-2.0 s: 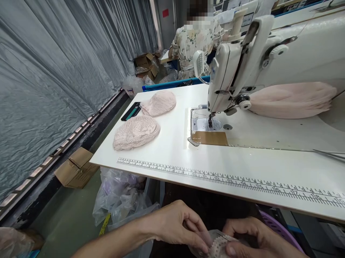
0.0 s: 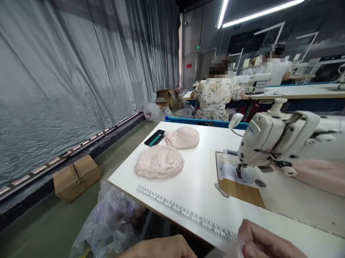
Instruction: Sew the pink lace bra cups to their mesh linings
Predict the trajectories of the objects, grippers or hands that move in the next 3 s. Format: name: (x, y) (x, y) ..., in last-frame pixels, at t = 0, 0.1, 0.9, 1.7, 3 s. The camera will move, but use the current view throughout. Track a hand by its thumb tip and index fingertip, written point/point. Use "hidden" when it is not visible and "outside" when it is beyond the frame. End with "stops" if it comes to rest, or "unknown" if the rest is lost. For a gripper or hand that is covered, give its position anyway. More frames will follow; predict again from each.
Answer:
pink lace bra cup with mesh lining: hidden (212, 214) (187, 140) (186, 137) (186, 137)
pink lace bra cup: (160, 161) (160, 161) (160, 161) (165, 165) (233, 194)

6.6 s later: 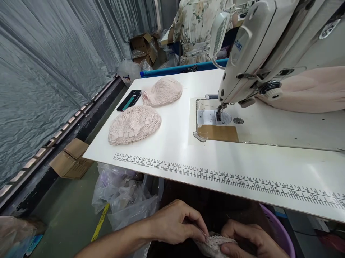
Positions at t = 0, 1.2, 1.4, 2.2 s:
pink lace bra cup: (216, 246) (219, 240) (227, 238) (213, 223)
left hand: (210, 243)/(213, 241) (205, 232)/(211, 236) (209, 231)/(219, 238) (224, 255)/(224, 243)

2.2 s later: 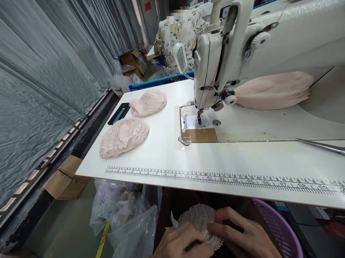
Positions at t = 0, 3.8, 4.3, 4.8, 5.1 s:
pink lace bra cup: (199, 224) (209, 246) (208, 248) (214, 252) (210, 249)
left hand: (208, 252)/(209, 241) (212, 240)/(212, 239) (212, 247)/(211, 248) (209, 245)/(209, 250) (209, 245)/(205, 246)

